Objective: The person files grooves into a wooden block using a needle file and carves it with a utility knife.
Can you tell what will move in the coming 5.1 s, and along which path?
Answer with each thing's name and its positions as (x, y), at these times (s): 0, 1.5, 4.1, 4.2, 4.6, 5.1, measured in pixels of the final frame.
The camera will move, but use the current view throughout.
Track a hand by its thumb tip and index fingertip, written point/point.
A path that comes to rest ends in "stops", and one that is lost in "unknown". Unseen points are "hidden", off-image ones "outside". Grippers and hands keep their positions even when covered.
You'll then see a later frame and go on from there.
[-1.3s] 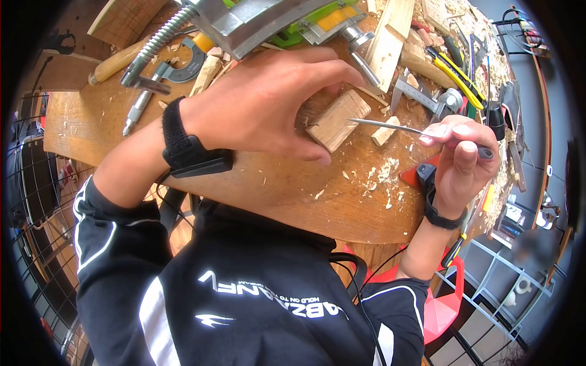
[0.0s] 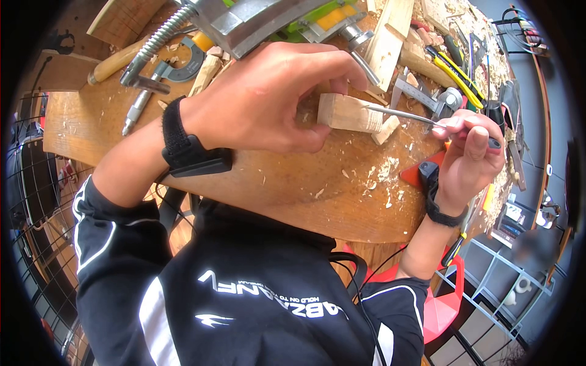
needle file with dark handle: (428, 121) (427, 125) (420, 114) (419, 118) (420, 113) (411, 121)
right hand: (482, 136)/(463, 119) (482, 149)/(467, 129) (465, 124)/(448, 115) (465, 129)/(448, 118) (462, 121)/(447, 110) (459, 130)/(444, 117)

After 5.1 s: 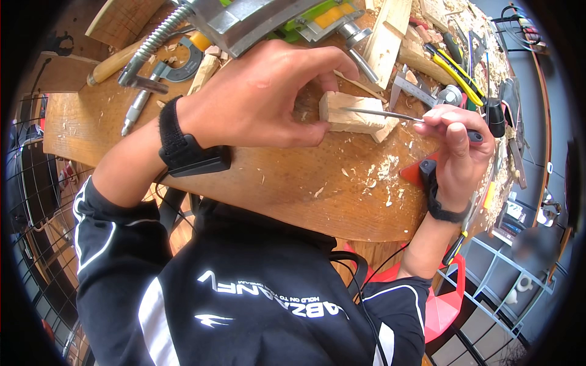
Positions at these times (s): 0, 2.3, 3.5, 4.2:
needle file with dark handle: (410, 118) (419, 110) (422, 115) (428, 117)
right hand: (459, 127)/(444, 114) (459, 124)/(447, 110) (473, 129)/(456, 113) (482, 134)/(464, 118)

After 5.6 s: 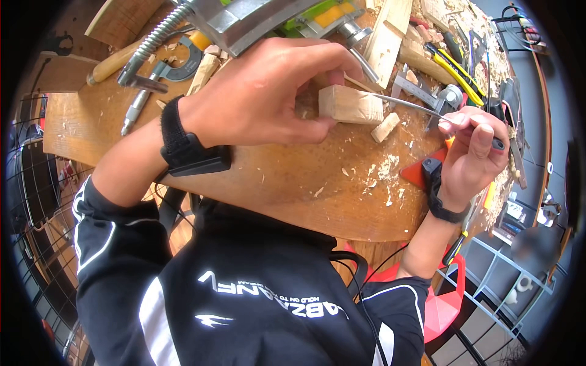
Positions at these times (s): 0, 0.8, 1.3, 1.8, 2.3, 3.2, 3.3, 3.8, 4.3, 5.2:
right hand: (486, 133)/(472, 118) (486, 126)/(471, 115) (484, 129)/(469, 117) (483, 131)/(468, 119) (485, 128)/(468, 116) (484, 140)/(466, 122) (477, 140)/(460, 122) (481, 132)/(467, 119) (479, 133)/(466, 119) (483, 138)/(480, 115)

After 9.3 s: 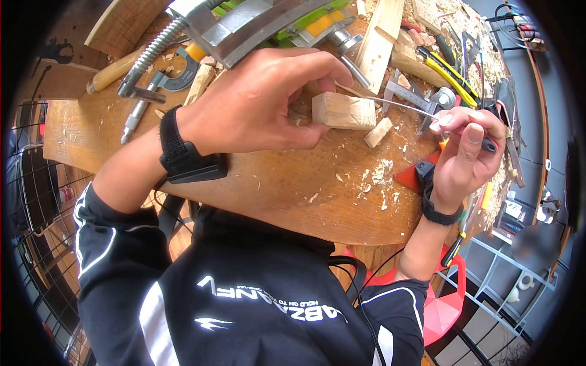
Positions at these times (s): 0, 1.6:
right hand: (473, 128)/(471, 113) (475, 143)/(474, 121)

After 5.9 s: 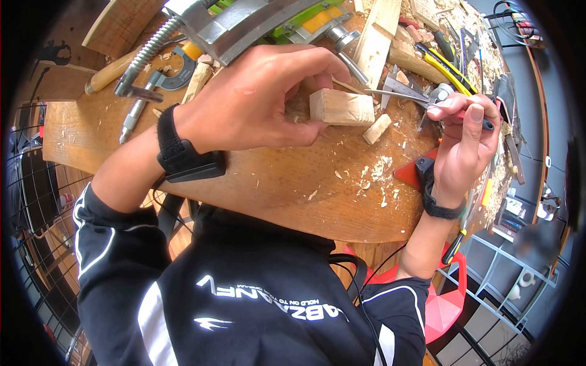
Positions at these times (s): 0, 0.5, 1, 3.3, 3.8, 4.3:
right hand: (478, 109)/(470, 96) (470, 113)/(461, 98) (474, 117)/(463, 98) (474, 126)/(468, 107) stops

